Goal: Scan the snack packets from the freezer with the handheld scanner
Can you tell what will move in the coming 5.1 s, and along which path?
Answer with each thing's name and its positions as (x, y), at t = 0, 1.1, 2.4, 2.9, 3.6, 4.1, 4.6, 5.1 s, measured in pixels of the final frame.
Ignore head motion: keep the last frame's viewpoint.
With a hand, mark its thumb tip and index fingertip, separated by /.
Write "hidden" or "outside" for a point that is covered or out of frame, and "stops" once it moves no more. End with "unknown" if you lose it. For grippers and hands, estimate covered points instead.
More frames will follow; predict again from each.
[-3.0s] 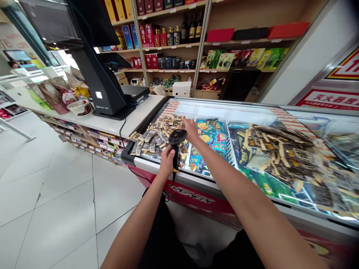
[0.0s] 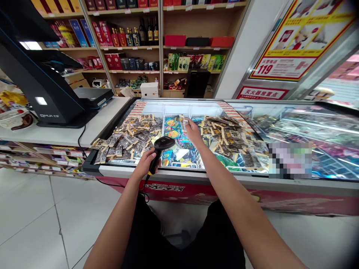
black handheld barcode scanner: (160, 149) (156, 145) (160, 149) (161, 149) (159, 148) (159, 148) (154, 144) (151, 143)
brown and tan snack packet: hidden (157, 126) hidden hidden (188, 127) (204, 137) hidden hidden
left hand: (158, 152)/(160, 155) (154, 149)/(158, 151) (157, 151)/(160, 155) (157, 151)/(160, 156) (157, 150)/(159, 154) (157, 150)/(160, 154) (152, 148)/(158, 150) (150, 147)/(155, 149)
right hand: (184, 121)/(181, 118) (154, 129)/(160, 125) unknown

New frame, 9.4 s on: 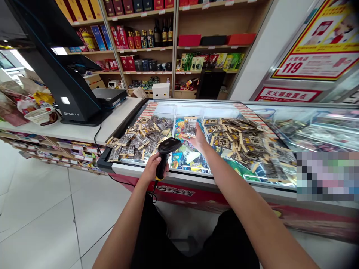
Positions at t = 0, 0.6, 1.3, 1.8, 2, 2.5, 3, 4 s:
black handheld barcode scanner: (165, 152) (165, 153) (160, 150) (157, 148) (159, 148) (159, 146) (157, 147) (163, 153)
brown and tan snack packet: hidden (190, 127) (229, 137) hidden hidden hidden hidden hidden
brown and tan snack packet: hidden hidden hidden hidden hidden (163, 122) (193, 127) (196, 127)
left hand: (162, 156)/(168, 158) (161, 156)/(167, 159) (158, 155)/(161, 157) (154, 154)/(159, 156) (155, 153)/(161, 154) (156, 151)/(160, 153) (155, 151)/(159, 152) (159, 156)/(163, 159)

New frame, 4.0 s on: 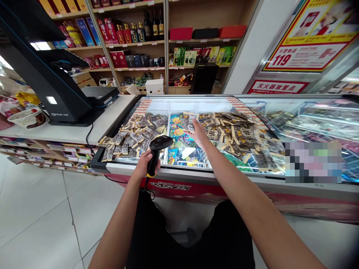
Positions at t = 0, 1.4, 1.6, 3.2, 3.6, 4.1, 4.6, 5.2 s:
black handheld barcode scanner: (158, 149) (118, 144) (117, 144) (186, 149) (178, 148) (150, 145) (116, 144) (114, 143)
brown and tan snack packet: hidden (150, 131) (152, 128) hidden (213, 119) (219, 118) hidden hidden
left hand: (153, 153)/(158, 156) (111, 148)/(122, 150) (111, 148)/(122, 150) (183, 152)/(187, 156) (177, 152)/(177, 156) (148, 152)/(150, 154) (112, 147)/(121, 149) (110, 147)/(120, 149)
right hand: (191, 116)/(188, 116) (145, 136)/(151, 128) (149, 133)/(155, 123) unknown

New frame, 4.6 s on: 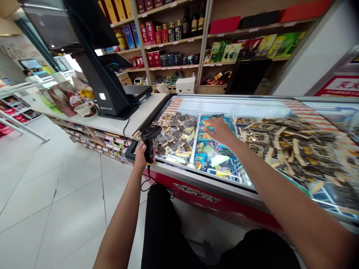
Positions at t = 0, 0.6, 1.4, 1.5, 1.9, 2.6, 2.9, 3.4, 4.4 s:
black handheld barcode scanner: (149, 140) (147, 139) (172, 140) (179, 142) (209, 149) (210, 153) (210, 154) (210, 154) (165, 138)
brown and tan snack packet: hidden (173, 123) (223, 127) (228, 127) (233, 128) (240, 128) (244, 128) (278, 127) hidden
left hand: (146, 143)/(152, 145) (144, 142)/(151, 145) (168, 142)/(174, 147) (176, 144)/(179, 149) (206, 153)/(205, 157) (210, 156)/(206, 161) (209, 157)/(206, 161) (208, 157)/(206, 160) (163, 144)/(168, 147)
right hand: (204, 127)/(202, 122) (175, 128)/(174, 120) (217, 123)/(219, 126) (220, 124)/(223, 125) (241, 117)/(223, 122) unknown

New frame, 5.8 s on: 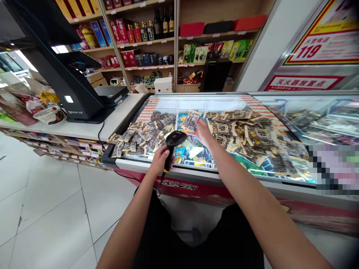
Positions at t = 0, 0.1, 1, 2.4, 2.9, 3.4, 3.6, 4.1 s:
black handheld barcode scanner: (173, 145) (172, 144) (173, 145) (149, 140) (139, 139) (144, 141) (166, 142) (176, 145)
brown and tan snack packet: hidden hidden hidden hidden hidden (185, 121) (189, 122) (197, 125)
left hand: (171, 148)/(172, 151) (170, 148)/(171, 151) (171, 148)/(171, 153) (147, 144)/(152, 147) (137, 144)/(143, 146) (142, 145)/(148, 147) (162, 146)/(170, 148) (173, 148)/(176, 153)

